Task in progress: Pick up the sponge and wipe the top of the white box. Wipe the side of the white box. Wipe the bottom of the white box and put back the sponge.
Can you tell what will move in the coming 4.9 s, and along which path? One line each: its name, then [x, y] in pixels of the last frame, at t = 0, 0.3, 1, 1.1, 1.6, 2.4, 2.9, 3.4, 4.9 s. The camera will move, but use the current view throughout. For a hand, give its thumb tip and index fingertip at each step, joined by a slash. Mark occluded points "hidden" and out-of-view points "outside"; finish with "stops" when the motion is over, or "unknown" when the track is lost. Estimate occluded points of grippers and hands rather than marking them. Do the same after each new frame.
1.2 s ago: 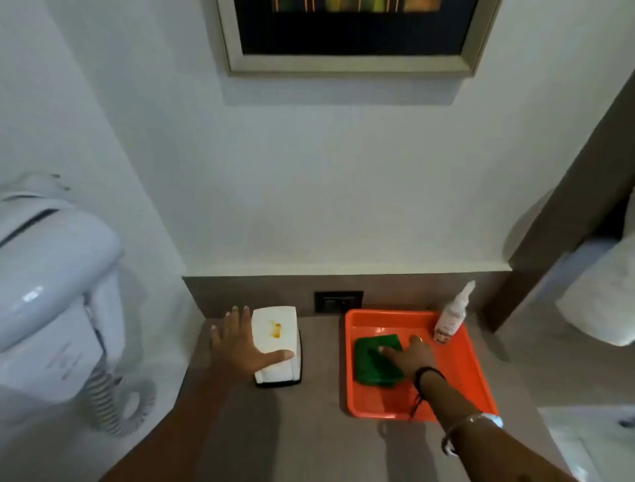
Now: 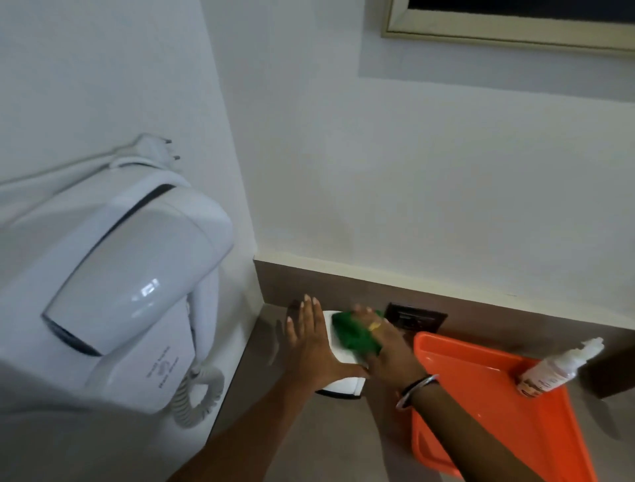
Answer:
green sponge cloth: [355, 334] [355, 341] [347, 326] [353, 331] [403, 360] [377, 340] [375, 339] [378, 385] [355, 379]
left hand: [370, 367]/[316, 300] [358, 362]/[316, 300] [365, 361]/[315, 301] [371, 368]/[322, 302] [368, 385]/[358, 303] [362, 398]/[357, 308] [361, 401]/[360, 311] [341, 399]/[361, 310] [371, 331]/[344, 300]
right hand: [361, 347]/[353, 312] [346, 379]/[341, 330] [345, 377]/[331, 316] [362, 388]/[342, 323] [399, 373]/[401, 344] [396, 332]/[361, 328] [396, 326]/[359, 318] [371, 398]/[374, 379] [320, 377]/[376, 371]

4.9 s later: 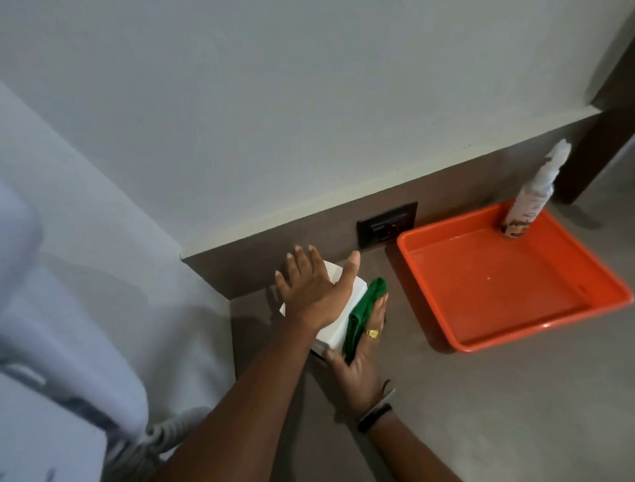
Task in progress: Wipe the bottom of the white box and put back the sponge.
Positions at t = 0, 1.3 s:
green sponge cloth: [364, 315] [459, 286]
white box with black base: [330, 309] [345, 298]
left hand: [354, 257]/[310, 245] [379, 278]/[299, 266]
right hand: [327, 336]/[381, 294] [469, 280]/[469, 265]

